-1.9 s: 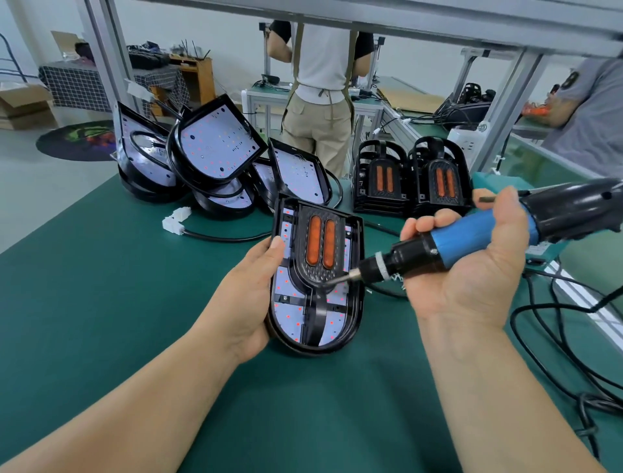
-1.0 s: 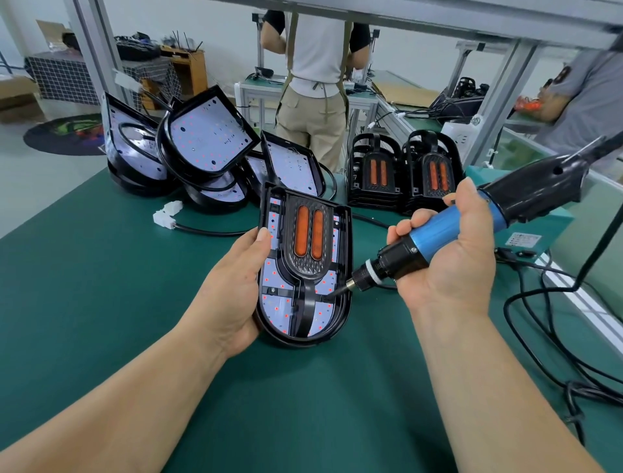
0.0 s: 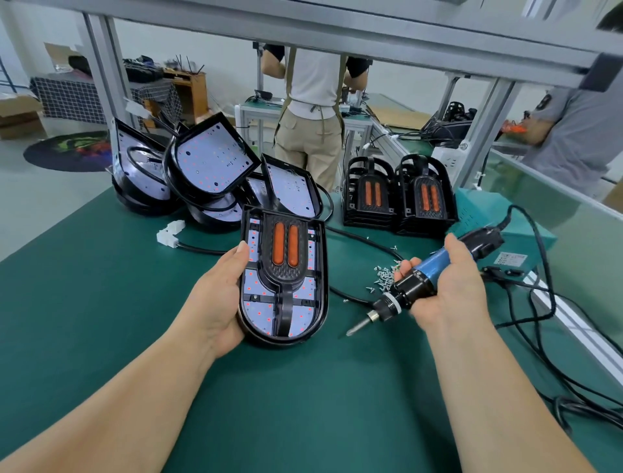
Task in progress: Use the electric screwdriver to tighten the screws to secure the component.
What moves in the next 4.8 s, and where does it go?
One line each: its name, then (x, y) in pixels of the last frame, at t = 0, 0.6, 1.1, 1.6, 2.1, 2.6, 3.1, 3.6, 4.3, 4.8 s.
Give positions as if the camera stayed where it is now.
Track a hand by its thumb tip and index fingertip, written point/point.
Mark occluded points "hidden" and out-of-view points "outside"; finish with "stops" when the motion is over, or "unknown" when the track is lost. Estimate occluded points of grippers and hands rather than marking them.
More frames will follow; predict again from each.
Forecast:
blue and black electric screwdriver: (432, 267) (430, 285) (434, 295) (452, 293) stops
assembled black device with orange strips: (283, 275) (275, 272) (268, 267) (270, 256) (258, 252) (231, 240) (286, 270) (316, 278) (326, 288) (321, 284)
left hand: (249, 244)/(275, 246) (244, 242)/(275, 242) (230, 238)/(268, 238) (227, 232)/(275, 229) (214, 225)/(261, 215) (202, 231)/(225, 224) (263, 296)/(303, 269) (275, 311)/(314, 276) (291, 324)/(313, 309) (322, 280)/(333, 256)
right hand: (439, 232)/(424, 250) (413, 273)/(450, 247) (414, 284)/(441, 256) (343, 295)/(344, 286) (299, 306)/(289, 286) (327, 284)/(355, 287) (369, 256)/(365, 238) (386, 210)/(341, 253) (348, 240)/(335, 251) (346, 230)/(335, 241)

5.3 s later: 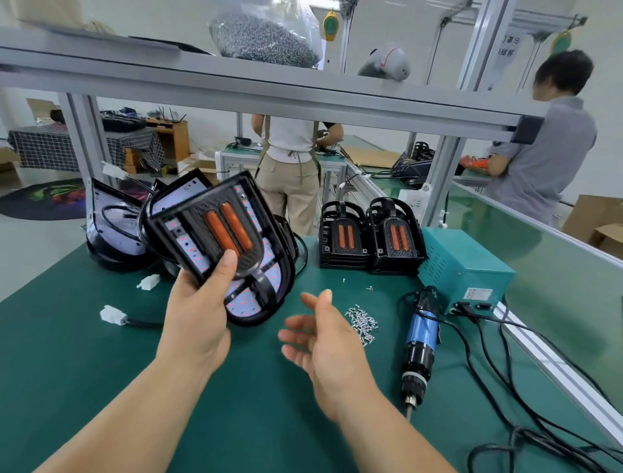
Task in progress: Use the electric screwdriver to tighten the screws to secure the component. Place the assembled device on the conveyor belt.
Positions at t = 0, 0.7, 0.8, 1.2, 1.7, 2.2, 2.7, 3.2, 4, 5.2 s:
assembled black device with orange strips: (226, 249) (246, 281) (255, 291) (277, 329) (280, 324) (303, 302) (385, 297) outside outside outside
left hand: (232, 252)/(233, 234) (231, 277)/(266, 270) (243, 284)/(278, 287) (274, 320)/(291, 319) (263, 297)/(254, 282) (267, 294)/(293, 281) (335, 288)/(358, 266) outside outside outside
right hand: (319, 290)/(294, 295) (297, 317)/(288, 307) (295, 317)/(277, 306) (352, 275)/(275, 308) (295, 312)/(306, 282) (343, 282)/(331, 274) (441, 277)/(421, 299) outside unknown

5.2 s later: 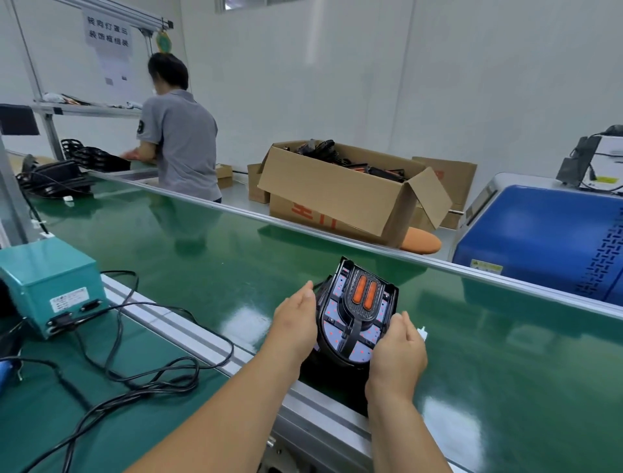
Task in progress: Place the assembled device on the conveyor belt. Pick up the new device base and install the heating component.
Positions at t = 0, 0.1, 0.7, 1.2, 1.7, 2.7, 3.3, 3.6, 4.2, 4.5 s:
assembled black device with orange strips: (356, 312) (355, 313) (345, 324) hidden hidden hidden hidden hidden hidden hidden
left hand: (304, 288)/(309, 277) (287, 287)/(294, 275) (55, 284)/(85, 274) outside unknown
right hand: (397, 318)/(399, 311) (399, 314)/(404, 304) (167, 279)/(179, 248) outside outside outside unknown

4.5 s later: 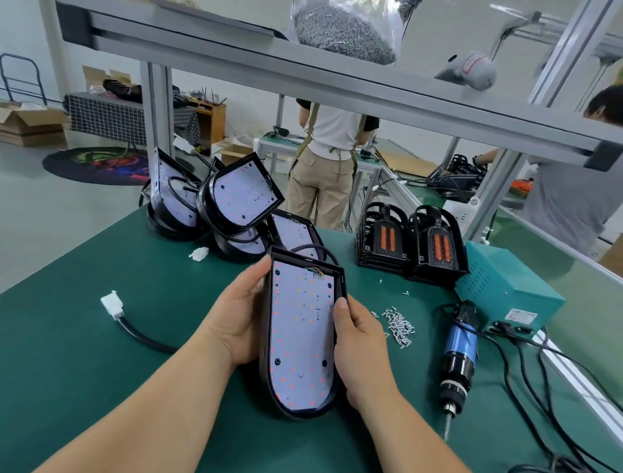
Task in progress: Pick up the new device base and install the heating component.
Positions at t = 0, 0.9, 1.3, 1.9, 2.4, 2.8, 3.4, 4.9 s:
black device base with white LED board: (303, 332) (305, 336) (308, 332) (315, 332) (312, 330) (311, 332) (312, 331) (305, 295)
black cover frame with orange strips: (439, 243) (439, 243) (439, 243) (438, 236) (435, 224) (361, 272) (311, 312) (304, 281)
left hand: (267, 254)/(312, 278) (280, 261)/(315, 293) (291, 309)/(300, 295) (298, 281)/(308, 288) (291, 272)/(312, 295) (279, 258)/(316, 291) (277, 256)/(319, 288) (308, 290)/(311, 277)
right hand: (338, 298)/(317, 310) (346, 302)/(328, 283) (338, 289)/(358, 273) (411, 252)/(428, 258) (435, 244)/(431, 245) (403, 239)/(411, 252) (319, 268)/(335, 277) (304, 338)/(320, 305)

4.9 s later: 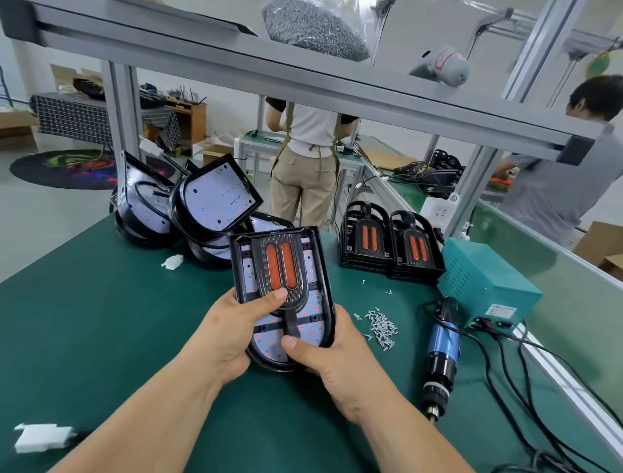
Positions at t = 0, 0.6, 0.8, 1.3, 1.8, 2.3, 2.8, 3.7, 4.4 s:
blue and black electric screwdriver: (442, 353) (442, 353) (442, 353) (442, 353) (442, 353) (442, 353) (442, 353) (442, 353) (455, 348)
black device base with white LED board: (283, 302) (311, 326) (310, 326) (324, 314) (329, 317) (310, 334) (297, 338) (293, 351) (295, 351)
black cover frame with orange strips: (282, 287) (314, 310) (313, 309) (328, 299) (335, 302) (313, 317) (298, 322) (296, 334) (299, 334)
left hand: (285, 297)/(289, 283) (308, 295)/(315, 296) (297, 289)/(309, 294) (268, 264)/(327, 313) (205, 258)/(211, 291) (294, 278)/(320, 301) (297, 308)/(305, 313) (300, 328)/(304, 326) (294, 331)/(299, 327)
right hand: (282, 348)/(299, 312) (321, 293)/(311, 288) (328, 288)/(313, 288) (346, 284)/(331, 280) (351, 288)/(331, 288) (324, 295)/(313, 304) (292, 328)/(300, 314) (338, 301)/(361, 337) (430, 341)/(439, 347)

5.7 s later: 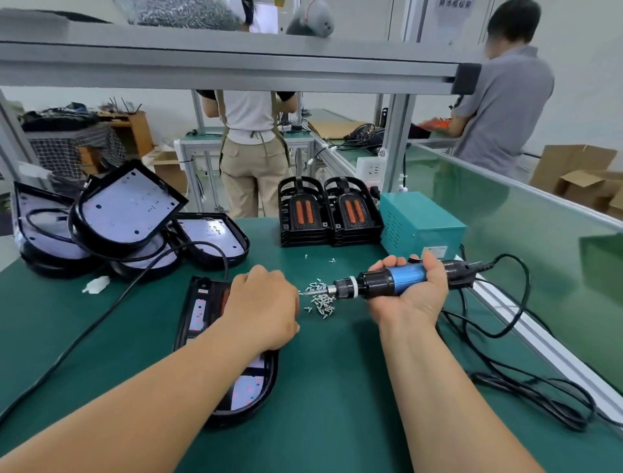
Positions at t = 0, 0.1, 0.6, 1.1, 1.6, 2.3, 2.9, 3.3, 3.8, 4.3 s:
blue and black electric screwdriver: (399, 279) (399, 279) (399, 281) (401, 280) (400, 279) (401, 276) (394, 270) (352, 235) (322, 226) (309, 225)
black cover frame with orange strips: (222, 314) (222, 314) (222, 314) (222, 314) (222, 314) (222, 314) (230, 333) (235, 333) stops
small silver screw: hidden hidden (302, 294) (300, 292) (300, 293) (299, 296) (292, 300) (273, 294) (262, 298) (259, 300)
left hand: (302, 318)/(296, 307) (304, 316)/(296, 316) (296, 285)/(299, 292) (292, 285)/(306, 282) (291, 287)/(304, 277) (288, 291)/(303, 285) (238, 314)/(222, 297) (230, 330)/(237, 319) stops
right hand: (416, 247)/(408, 256) (415, 247)/(407, 257) (412, 248)/(403, 260) (414, 248)/(403, 260) (414, 246)/(405, 259) (415, 242)/(406, 255) (411, 237)/(403, 251) (358, 203)/(365, 209) (324, 197)/(335, 201) (313, 197)/(324, 201)

